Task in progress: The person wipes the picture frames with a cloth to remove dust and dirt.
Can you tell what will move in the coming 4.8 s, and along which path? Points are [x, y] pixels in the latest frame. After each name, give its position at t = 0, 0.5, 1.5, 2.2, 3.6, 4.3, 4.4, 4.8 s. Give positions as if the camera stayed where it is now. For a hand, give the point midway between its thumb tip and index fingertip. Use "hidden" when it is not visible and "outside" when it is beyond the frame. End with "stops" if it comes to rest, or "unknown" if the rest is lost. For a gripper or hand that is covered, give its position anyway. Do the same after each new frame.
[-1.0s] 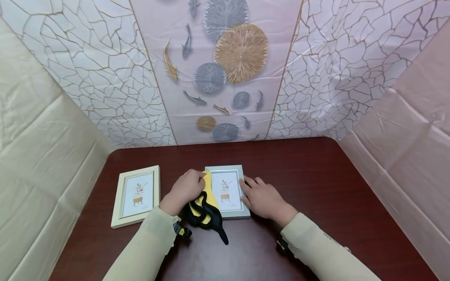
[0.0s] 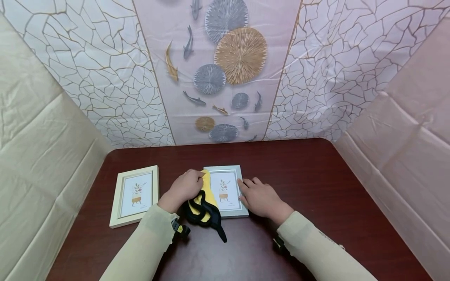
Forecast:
yellow cloth with black trim: [202, 203] [201, 205] [203, 218] [199, 233] [205, 248] [210, 249] [209, 250] [207, 260]
left hand: [208, 175] [208, 178] [209, 189] [210, 201] [222, 213] [227, 216] [226, 217] [228, 236]

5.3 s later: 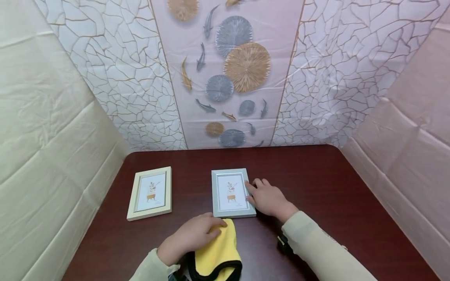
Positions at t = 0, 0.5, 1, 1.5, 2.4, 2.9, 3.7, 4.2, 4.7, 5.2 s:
blue-gray picture frame: [232, 192] [267, 186] [306, 182] [314, 182] stops
cream picture frame: [150, 193] [150, 193] [150, 193] [150, 193] [151, 192] [157, 191] [198, 188] [218, 188] [234, 193] [237, 192]
left hand: [229, 228] [227, 229] [227, 227] [207, 211] [144, 207] [151, 205] [192, 201] [211, 203] [227, 208] [230, 208]
right hand: [251, 189] [284, 183] [325, 181] [332, 179] [317, 186] [313, 189] [304, 191] [286, 191] [262, 190] [255, 185]

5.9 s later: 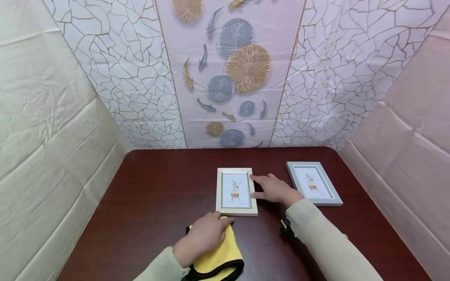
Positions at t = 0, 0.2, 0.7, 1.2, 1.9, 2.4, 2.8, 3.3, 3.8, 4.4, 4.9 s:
yellow cloth with black trim: [217, 250] [217, 251] [208, 235] [208, 232] [207, 232] [209, 231] [208, 231] [209, 228] [209, 219] [209, 211] [210, 204]
left hand: [234, 224] [229, 225] [218, 211] [222, 206] [221, 206] [225, 206] [223, 203] [223, 198] [223, 191] [223, 183] [222, 178]

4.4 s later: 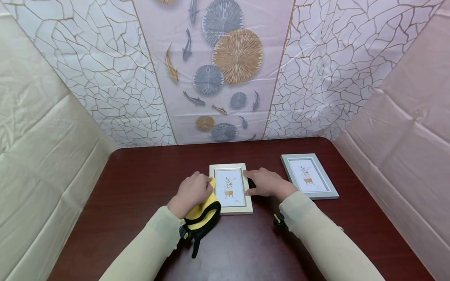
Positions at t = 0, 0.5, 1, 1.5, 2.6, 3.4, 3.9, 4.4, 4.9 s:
yellow cloth with black trim: [202, 211] [202, 203] [202, 200] [202, 201] [198, 222] [196, 242] [204, 242] [219, 241] [230, 240]
left hand: [215, 182] [215, 176] [215, 173] [216, 175] [217, 193] [217, 209] [225, 210] [240, 210] [250, 210]

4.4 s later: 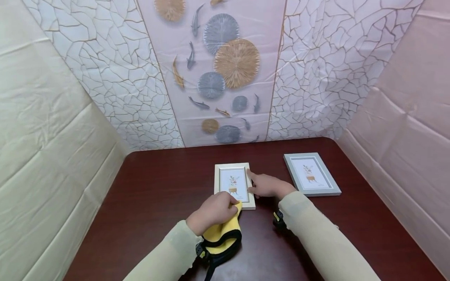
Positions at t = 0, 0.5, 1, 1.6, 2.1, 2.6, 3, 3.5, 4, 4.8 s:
yellow cloth with black trim: [222, 233] [232, 233] [232, 232] [212, 233] [201, 233] [197, 230] [199, 220] [206, 220] [208, 220] [214, 202]
left hand: [242, 205] [252, 205] [250, 206] [232, 205] [223, 205] [219, 201] [218, 193] [226, 193] [229, 196] [229, 179]

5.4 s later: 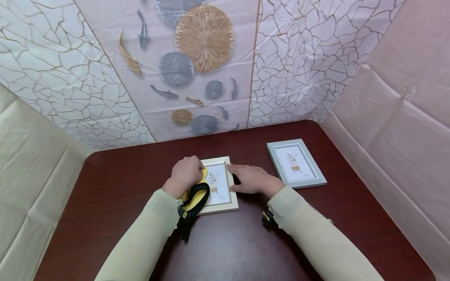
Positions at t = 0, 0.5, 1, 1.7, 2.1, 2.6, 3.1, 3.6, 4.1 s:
yellow cloth with black trim: [194, 196] [198, 194] [202, 195] [204, 213] [203, 223] [201, 225] [206, 221] [207, 210] [209, 198]
left hand: [207, 170] [213, 169] [220, 170] [220, 191] [219, 199] [226, 198] [231, 195] [229, 183] [226, 170]

